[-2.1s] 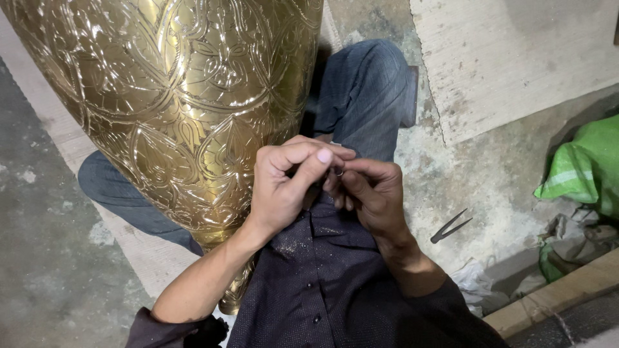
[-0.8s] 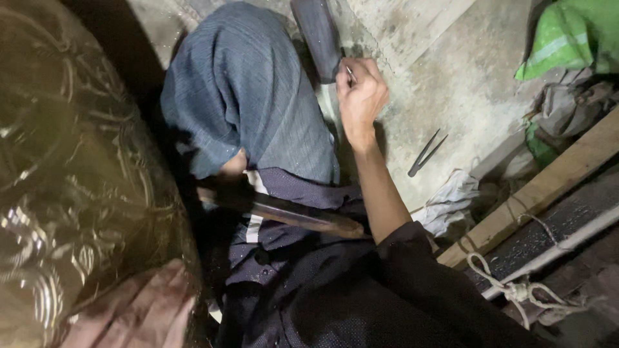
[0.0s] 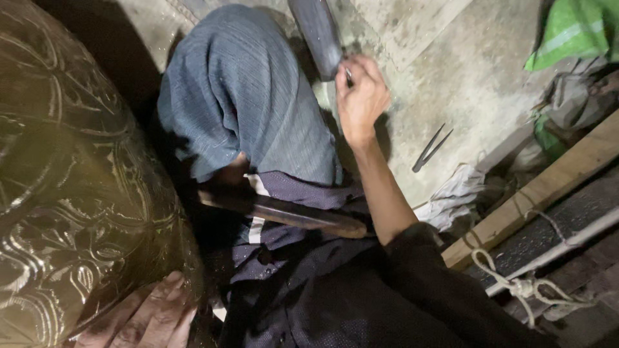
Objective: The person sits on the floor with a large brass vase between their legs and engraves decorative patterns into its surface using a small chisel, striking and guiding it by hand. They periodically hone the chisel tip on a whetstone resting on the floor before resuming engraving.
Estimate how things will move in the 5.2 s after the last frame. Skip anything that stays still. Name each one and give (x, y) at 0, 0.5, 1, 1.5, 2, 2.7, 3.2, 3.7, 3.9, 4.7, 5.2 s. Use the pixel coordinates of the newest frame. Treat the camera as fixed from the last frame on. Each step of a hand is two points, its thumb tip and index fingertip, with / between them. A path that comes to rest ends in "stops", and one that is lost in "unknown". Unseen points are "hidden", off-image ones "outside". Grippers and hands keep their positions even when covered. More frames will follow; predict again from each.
small metal chisel: (348, 74) (345, 64) (341, 47) (339, 47) (339, 56) (337, 48) (335, 38) (333, 32) (339, 59) (332, 32) (331, 38)
left hand: (181, 308)/(175, 289) (167, 315)/(166, 292) (163, 318)/(164, 295) (163, 308)/(164, 289) (160, 301)/(160, 288) (159, 312)/(158, 293) (160, 314)/(158, 297) (161, 308)/(158, 295) (165, 304)/(160, 291) (170, 301)/(155, 285) (170, 297)/(159, 284)
right hand: (341, 64)/(343, 55) (340, 55)/(341, 50) (336, 45)/(339, 39) (333, 41)/(336, 39) (334, 47)/(334, 40) (330, 39)/(333, 36) (329, 31)/(333, 28) (326, 25)/(331, 22) (333, 47)/(335, 44) (324, 24)/(326, 23) (324, 29)/(327, 29)

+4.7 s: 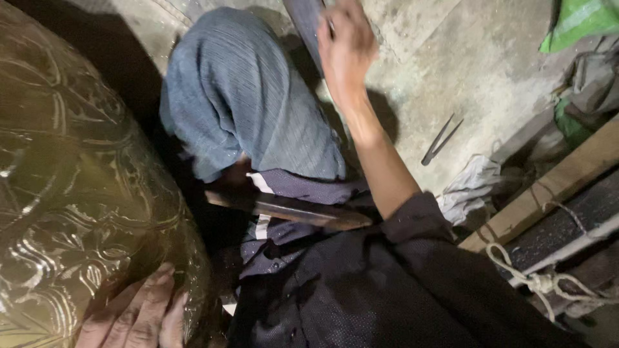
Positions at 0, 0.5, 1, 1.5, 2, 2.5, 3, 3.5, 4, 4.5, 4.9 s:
small metal chisel: (331, 28) (330, 34) (329, 33) (334, 32) (332, 35) (328, 21) (325, 10) (323, 4) (329, 16) (332, 32) (330, 28)
left hand: (182, 297)/(168, 282) (182, 293)/(171, 281) (182, 292)/(173, 280) (184, 290)/(176, 280) (183, 293)/(178, 283) (185, 292)/(179, 286) (187, 295)/(179, 284) (185, 290)/(185, 285) (184, 290)/(181, 280) (181, 292)/(180, 285) (183, 287)/(179, 279)
right hand: (323, 21)/(325, 19) (322, 25)/(325, 25) (321, 23)/(323, 18) (322, 20)/(327, 20) (322, 20)/(327, 19) (319, 8)/(323, 6) outside/(318, 4) outside (319, 6)/(323, 4) (321, 19)/(325, 17) (319, 14)/(324, 14)

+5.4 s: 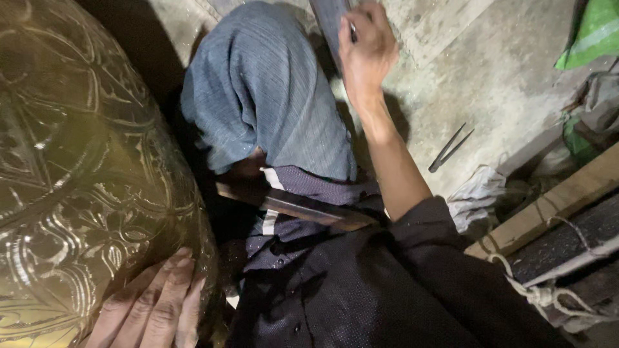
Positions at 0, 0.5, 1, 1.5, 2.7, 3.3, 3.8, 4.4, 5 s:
small metal chisel: (352, 31) (350, 17) (347, 7) outside (322, 217) (313, 220) (313, 215) (315, 216) (312, 220)
left hand: (187, 278)/(191, 271) (186, 283)/(190, 273) (185, 286)/(189, 274) (191, 279)/(187, 259) (321, 243)/(317, 229) (298, 228)/(309, 221) (308, 229)/(312, 223) (311, 229)/(311, 218) (296, 226)/(312, 218)
right hand: (342, 15)/(348, 13) (341, 4)/(347, 5) outside/(348, 2) outside (334, 201)/(322, 196) (327, 202)/(316, 201) (322, 204)/(315, 196) (315, 216)/(323, 205) (313, 218)/(326, 212)

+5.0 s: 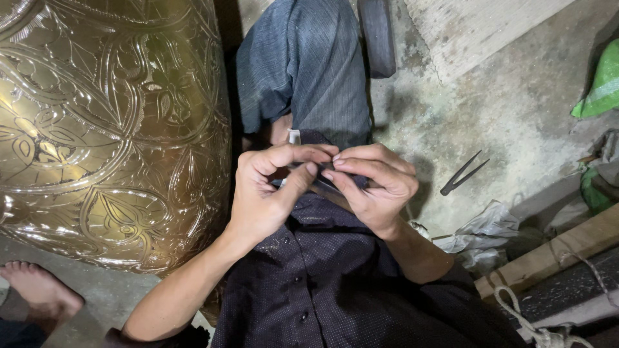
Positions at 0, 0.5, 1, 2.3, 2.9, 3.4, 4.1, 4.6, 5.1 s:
left hand: (311, 166)/(328, 158) (325, 168)/(328, 158) (326, 169)/(328, 158) (321, 169)/(329, 157) (323, 169)/(330, 159) (322, 168)/(329, 160) (323, 172)/(332, 163) (322, 168)/(329, 159) (319, 166)/(330, 156)
right hand: (326, 170)/(341, 161) (330, 169)/(339, 157) (339, 168)/(328, 162) (330, 177)/(329, 164) (331, 171)/(342, 165) (341, 172)/(340, 162) (348, 168)/(334, 167) (339, 173)/(335, 166) (333, 171)/(336, 159)

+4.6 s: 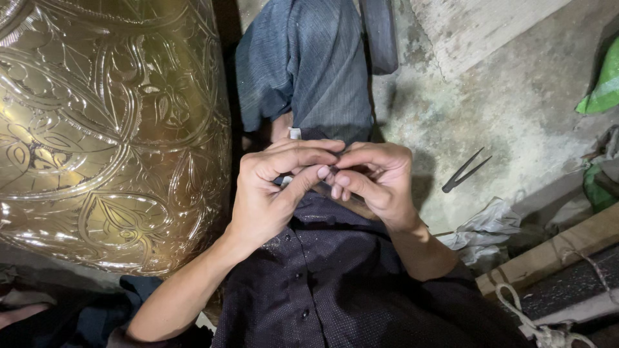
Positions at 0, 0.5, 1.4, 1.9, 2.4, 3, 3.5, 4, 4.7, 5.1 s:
small metal chisel: (333, 169) (328, 167) (379, 79) (391, 65) (395, 71) (393, 65) (392, 53) (392, 59) (391, 46) (391, 50)
left hand: (324, 168)/(331, 159) (321, 166)/(332, 156) (291, 199)/(287, 155) (206, 205)/(198, 184) (186, 239)/(182, 220) (199, 221)/(192, 203) (199, 216)/(191, 196) (203, 210)/(194, 190) stops
right hand: (341, 173)/(337, 166) (335, 171)/(338, 159) (382, 78)/(379, 76) (388, 58)/(390, 56) (387, 65)/(389, 59) (386, 59)/(386, 54) (383, 50)/(387, 48) (385, 50)/(389, 48) (382, 37)/(386, 39) (383, 39)/(386, 41)

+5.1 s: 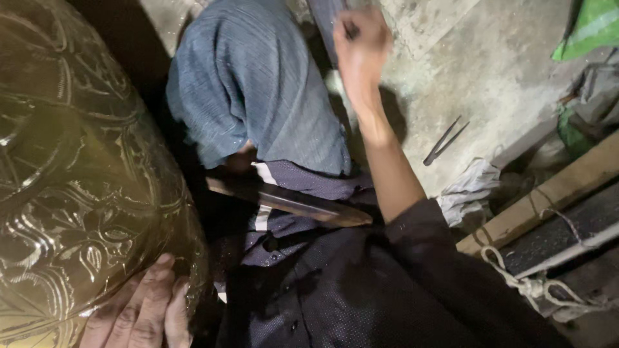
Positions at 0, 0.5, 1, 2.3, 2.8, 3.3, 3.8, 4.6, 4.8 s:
small metal chisel: (350, 30) (346, 5) outside outside (336, 14) (337, 29) (335, 24) (332, 6) (336, 25)
right hand: (338, 18)/(343, 20) outside/(345, 5) outside outside (324, 6)/(329, 6) (323, 16)/(327, 12) (323, 14)/(327, 14) outside/(324, 3) (322, 15)/(327, 13)

